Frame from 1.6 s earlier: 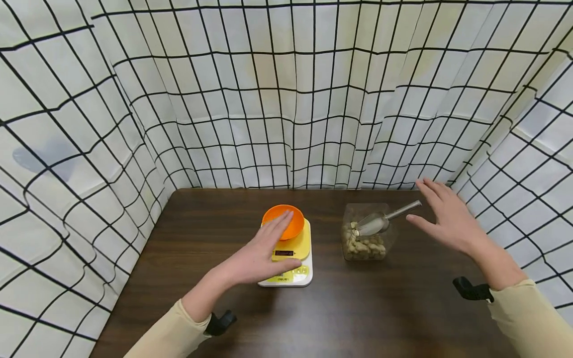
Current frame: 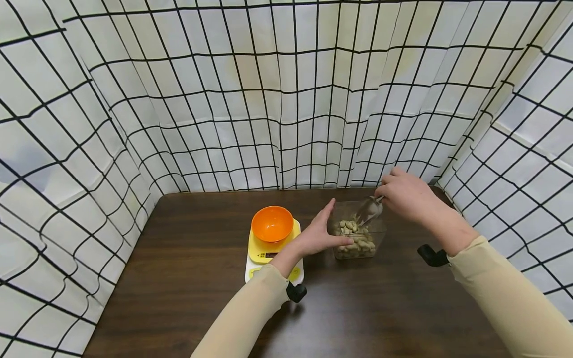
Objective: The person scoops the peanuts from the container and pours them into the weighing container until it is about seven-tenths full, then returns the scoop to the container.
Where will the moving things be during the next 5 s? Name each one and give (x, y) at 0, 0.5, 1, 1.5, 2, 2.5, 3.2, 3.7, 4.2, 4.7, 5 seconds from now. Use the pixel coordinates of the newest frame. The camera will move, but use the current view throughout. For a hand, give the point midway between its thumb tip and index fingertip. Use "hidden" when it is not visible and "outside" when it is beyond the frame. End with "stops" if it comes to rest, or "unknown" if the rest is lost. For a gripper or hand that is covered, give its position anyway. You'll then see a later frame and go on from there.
metal scoop: (371, 209) (364, 213) (365, 214) (368, 215) (363, 218) (364, 222) (365, 222) (366, 214) (367, 215) (370, 212) (376, 209)
right hand: (368, 199) (360, 202) (360, 202) (363, 205) (358, 211) (359, 214) (362, 216) (366, 208) (367, 208) (371, 206) (377, 204)

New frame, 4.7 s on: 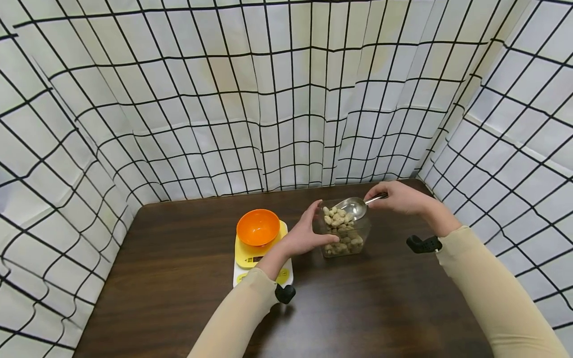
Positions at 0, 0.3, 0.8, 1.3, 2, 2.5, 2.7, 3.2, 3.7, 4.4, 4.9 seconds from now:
metal scoop: (354, 209) (359, 205) (358, 202) (337, 202) (296, 205) (282, 209) (280, 210) (281, 210) (293, 202) (342, 190) (354, 199)
left hand: (318, 217) (319, 217) (312, 213) (265, 208) (242, 227) (242, 229) (241, 229) (241, 229) (240, 222) (287, 223) (309, 219)
right hand: (355, 203) (360, 200) (361, 197) (341, 196) (301, 202) (285, 204) (283, 204) (284, 202) (298, 196) (347, 186) (359, 191)

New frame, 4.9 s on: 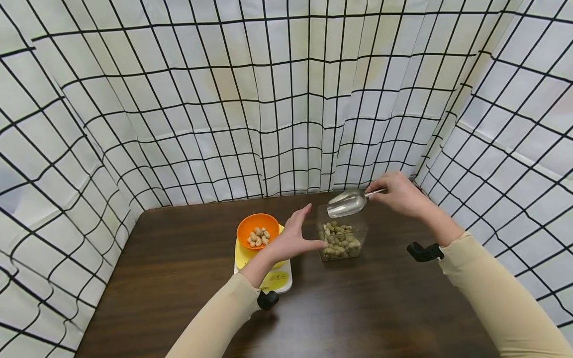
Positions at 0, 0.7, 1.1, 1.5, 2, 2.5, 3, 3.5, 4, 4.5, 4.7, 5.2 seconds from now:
metal scoop: (351, 202) (352, 208) (350, 210) (351, 211) (347, 217) (342, 219) (343, 218) (347, 215) (348, 215) (352, 212) (354, 210) (351, 204)
right hand: (356, 194) (352, 201) (348, 200) (348, 199) (344, 205) (337, 213) (342, 210) (349, 207) (349, 208) (355, 206) (357, 205) (356, 199)

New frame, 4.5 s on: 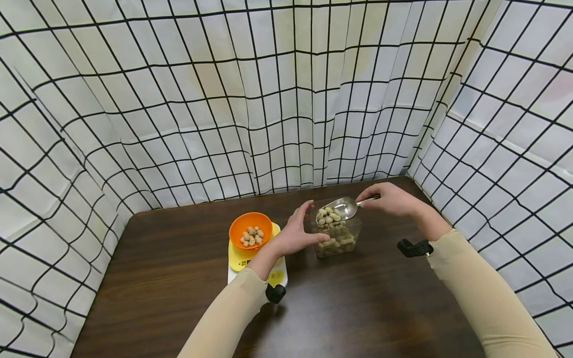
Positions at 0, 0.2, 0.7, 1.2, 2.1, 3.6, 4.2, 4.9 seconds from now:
metal scoop: (345, 208) (347, 206) (343, 200) (321, 197) (283, 204) (310, 194) (341, 194) (342, 208)
left hand: (310, 217) (310, 217) (297, 213) (245, 212) (234, 232) (246, 221) (283, 219) (306, 218)
right hand: (347, 202) (349, 200) (348, 195) (325, 192) (287, 199) (315, 187) (345, 186) (341, 197)

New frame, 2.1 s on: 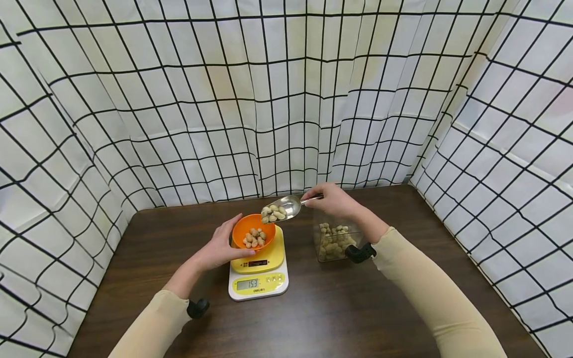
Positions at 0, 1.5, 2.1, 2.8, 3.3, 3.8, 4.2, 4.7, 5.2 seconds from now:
metal scoop: (288, 207) (316, 198) (346, 199) (346, 212) (341, 216) (342, 221) (340, 220) (343, 215) (344, 216)
left hand: (238, 232) (251, 222) (288, 222) (311, 221) stops
right hand: (293, 202) (320, 191) (351, 191) (346, 202) (338, 207) (337, 212) (337, 211) (344, 206) (346, 207)

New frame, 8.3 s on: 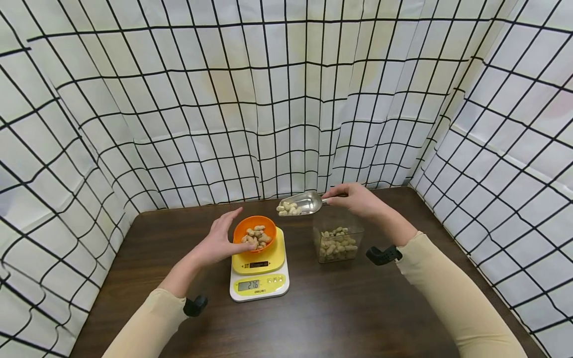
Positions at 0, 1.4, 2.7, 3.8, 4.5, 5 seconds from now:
metal scoop: (308, 203) (285, 211) (336, 197) (346, 217) (342, 223) (344, 225)
left hand: (238, 226) (239, 235) (272, 220) (309, 222) stops
right hand: (314, 199) (288, 204) (341, 193) (345, 208) (338, 214) (340, 217)

